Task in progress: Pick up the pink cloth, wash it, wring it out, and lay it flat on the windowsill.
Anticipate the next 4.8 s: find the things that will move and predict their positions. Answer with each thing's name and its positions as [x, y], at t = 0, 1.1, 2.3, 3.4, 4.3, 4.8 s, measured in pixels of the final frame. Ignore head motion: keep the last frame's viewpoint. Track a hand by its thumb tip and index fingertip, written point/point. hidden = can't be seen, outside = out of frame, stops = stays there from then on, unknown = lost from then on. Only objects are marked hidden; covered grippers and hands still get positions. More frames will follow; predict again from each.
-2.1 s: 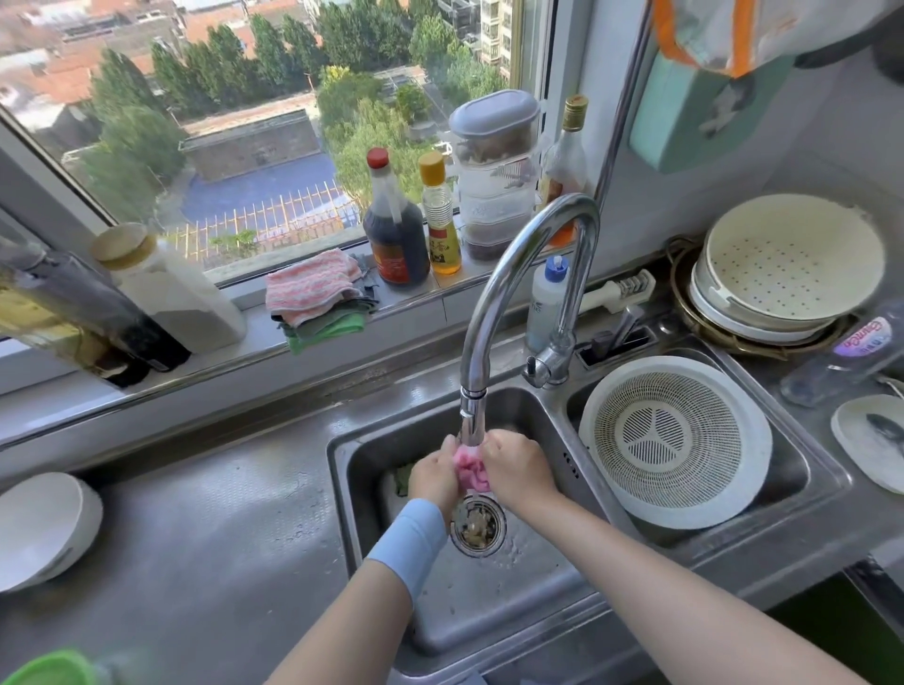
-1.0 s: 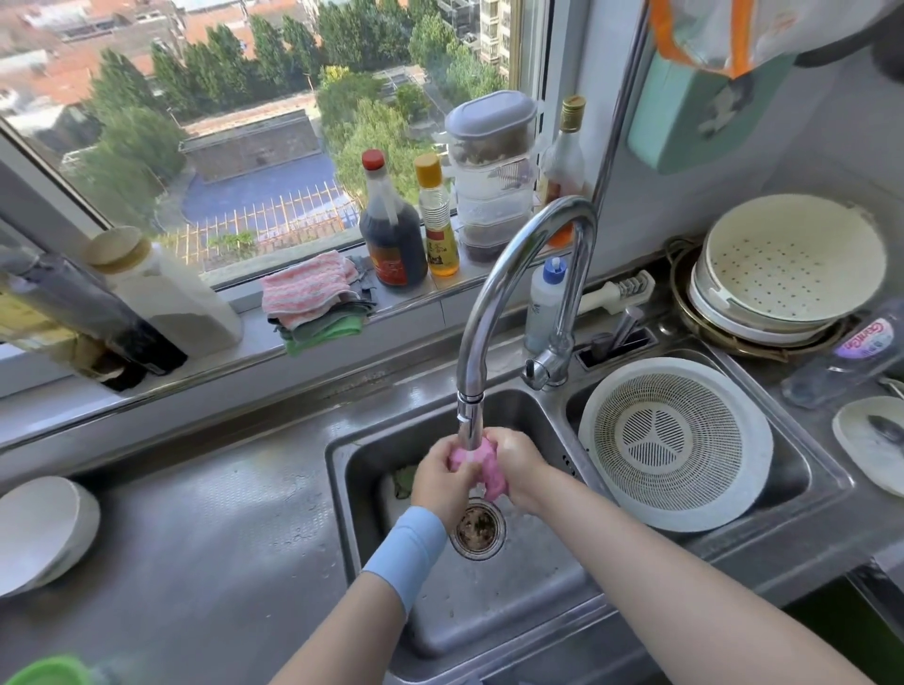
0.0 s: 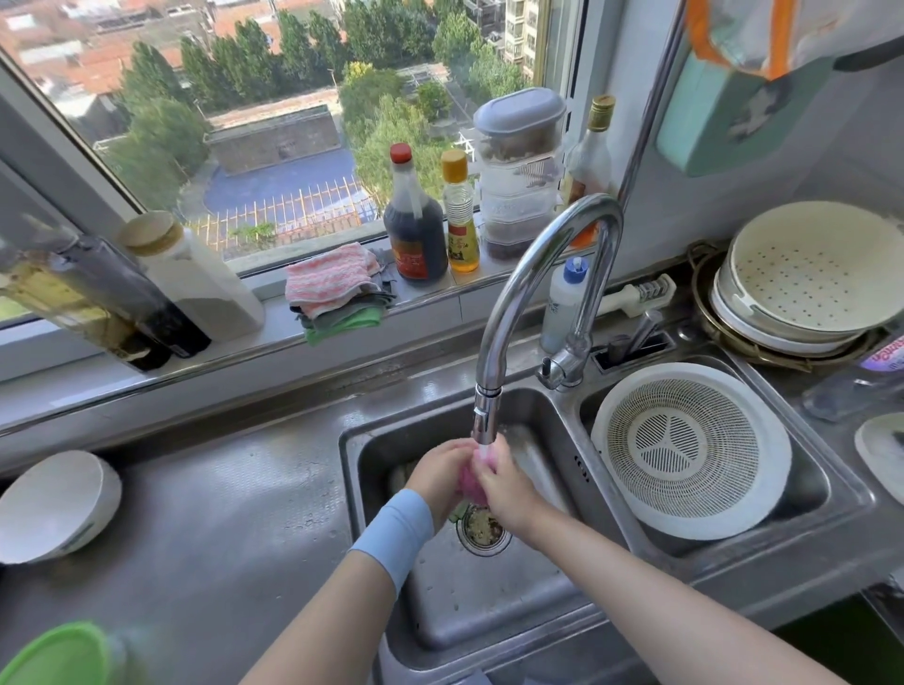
pink cloth: [475, 477] hidden [483, 492] [472, 457] [470, 464] [444, 509]
left hand: [476, 457]/[488, 459] [489, 440]/[500, 428] [487, 494]/[506, 456] [468, 468]/[478, 447] [458, 467]/[455, 485] [410, 473]/[442, 474]
right hand: [468, 451]/[472, 445] [468, 440]/[477, 442] [488, 446]/[487, 467] [464, 452]/[470, 446] [478, 453]/[477, 448] [463, 533]/[470, 484]

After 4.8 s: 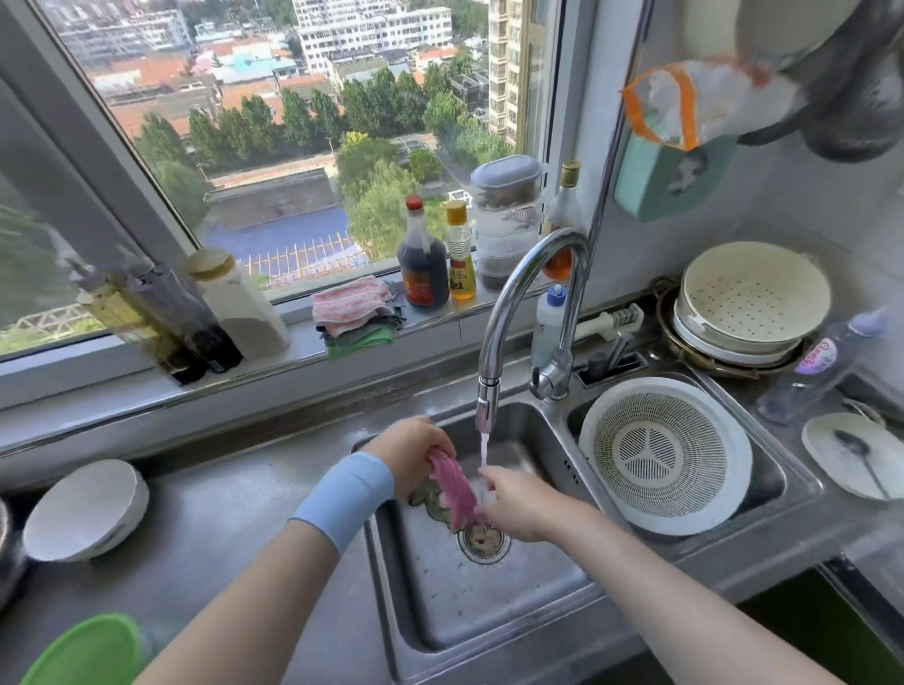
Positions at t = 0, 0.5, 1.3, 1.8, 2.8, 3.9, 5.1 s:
pink cloth: [453, 489] [396, 449] [389, 368] [398, 384] hidden hidden [366, 404]
left hand: [425, 455]/[452, 457] [323, 403]/[355, 395] [358, 379]/[374, 352] [409, 414]/[419, 402] [416, 453]/[419, 396] [413, 459]/[426, 443] [363, 405]/[357, 373]
right hand: [470, 509]/[474, 472] [418, 429]/[406, 432] [410, 363]/[385, 350] [424, 375]/[401, 353] [394, 393]/[388, 376] [438, 487]/[433, 489] [379, 389]/[380, 393]

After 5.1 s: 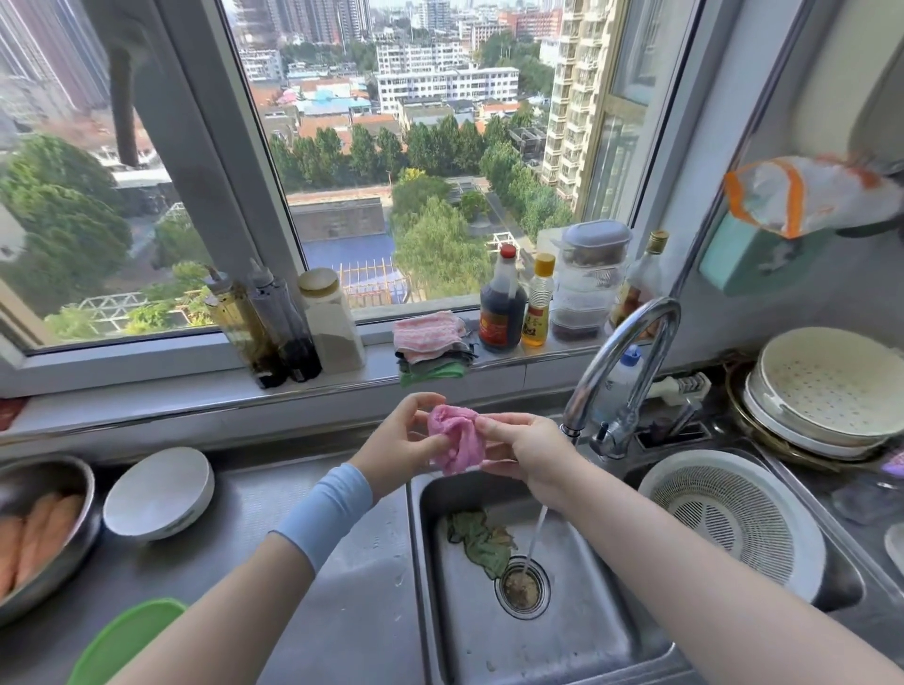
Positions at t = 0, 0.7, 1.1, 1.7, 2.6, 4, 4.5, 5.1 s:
pink cloth: [455, 436] [456, 446] [445, 436] [431, 428] [446, 437] [454, 405] [451, 412] [447, 404]
left hand: [454, 437]/[450, 405] [441, 401]/[440, 417] [404, 416]/[408, 408] [378, 432]/[381, 406] [386, 418]/[379, 437] [435, 417]/[437, 369] [426, 403]/[438, 403] [442, 395]/[453, 396]
right hand: [471, 424]/[467, 427] [479, 448]/[477, 422] [485, 448]/[498, 434] [495, 404]/[509, 378] [470, 397]/[485, 405] [457, 387]/[453, 337] [465, 392]/[469, 369] [462, 408]/[464, 400]

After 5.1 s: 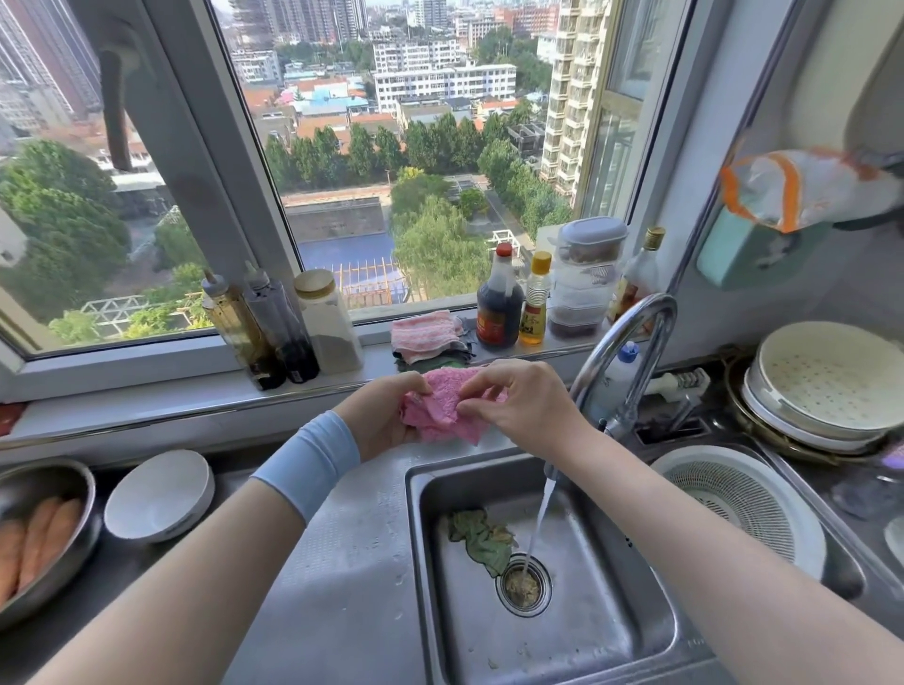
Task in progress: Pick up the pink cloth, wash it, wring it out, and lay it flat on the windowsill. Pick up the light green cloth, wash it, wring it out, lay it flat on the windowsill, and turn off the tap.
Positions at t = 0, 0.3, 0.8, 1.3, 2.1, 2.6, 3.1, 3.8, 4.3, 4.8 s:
pink cloth: [444, 404] [446, 404] [452, 415] [441, 383] [431, 336] stops
light green cloth: [482, 540] [482, 540] [482, 540] [482, 540] [482, 540] [482, 540] [482, 540] [480, 528] [510, 571] [539, 526]
left hand: [438, 395]/[449, 396] [430, 398]/[445, 401] [435, 400]/[447, 403] [415, 359]/[423, 344] [414, 341]/[419, 322] [415, 359]/[415, 344] [468, 513]/[474, 506] [463, 545]/[472, 528] [499, 555]/[508, 545] [518, 498]/[528, 505]
right hand: [457, 408]/[459, 400] [471, 412]/[477, 413] [536, 443]/[509, 448] [445, 367]/[446, 362] [437, 329]/[429, 317] [443, 366]/[434, 342] [489, 562]/[482, 551] [483, 574]/[481, 574] [514, 553]/[512, 556] [548, 507]/[548, 514]

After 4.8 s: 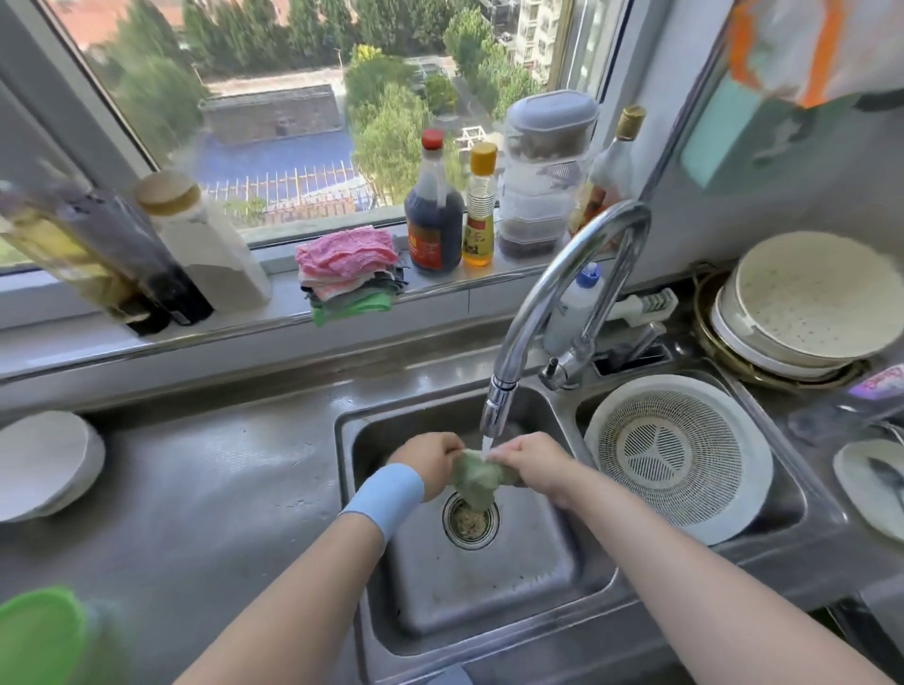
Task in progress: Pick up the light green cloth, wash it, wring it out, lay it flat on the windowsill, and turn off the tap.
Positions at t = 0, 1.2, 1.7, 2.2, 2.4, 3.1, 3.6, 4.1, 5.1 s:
light green cloth: [479, 477] [483, 483] [487, 480] [499, 483] [465, 487] [499, 477] [479, 479] [486, 476] [480, 466]
left hand: [454, 451]/[466, 457] [460, 444]/[458, 454] [386, 448]/[411, 458] [477, 450]/[482, 463] [444, 445]/[454, 449] [484, 472]/[500, 456] [475, 446]/[482, 450] [477, 467]/[488, 458] [450, 429]/[462, 422]
right hand: [488, 458]/[487, 467] [498, 468]/[515, 472] [498, 452]/[523, 455] [488, 449]/[486, 456] [484, 457]/[496, 459] [488, 474]/[512, 472] [493, 447]/[497, 459] [491, 445]/[499, 435] [498, 444]/[497, 460]

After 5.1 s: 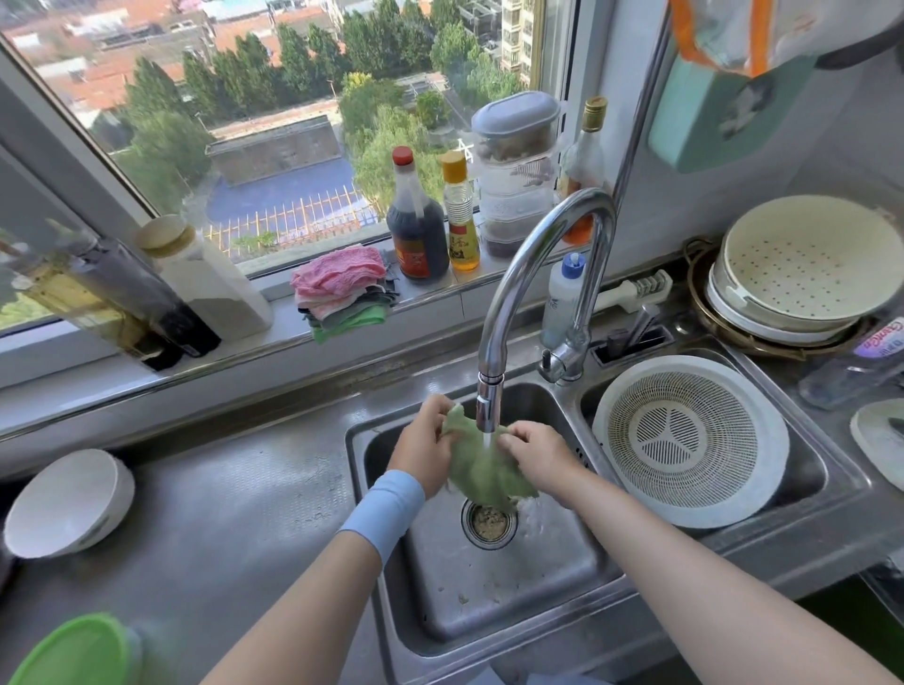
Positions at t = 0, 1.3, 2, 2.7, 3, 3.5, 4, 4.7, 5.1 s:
light green cloth: [484, 463] [481, 462] [489, 463] [490, 504] [481, 450] [475, 462] [477, 471] [493, 469] [476, 453]
left hand: [449, 429]/[460, 421] [470, 426]/[460, 451] [490, 443]/[495, 446] [478, 468]/[477, 442] [492, 468]/[497, 451] [468, 488]/[471, 460] [480, 457]/[484, 466] [493, 454]/[491, 453] [486, 444]/[496, 443]
right hand: [499, 440]/[500, 455] [484, 429]/[481, 434] [478, 436]/[480, 446] [459, 437]/[461, 451] [488, 455]/[485, 440] [478, 457]/[483, 456] [491, 451]/[486, 439] [506, 424]/[514, 455] [480, 445]/[485, 450]

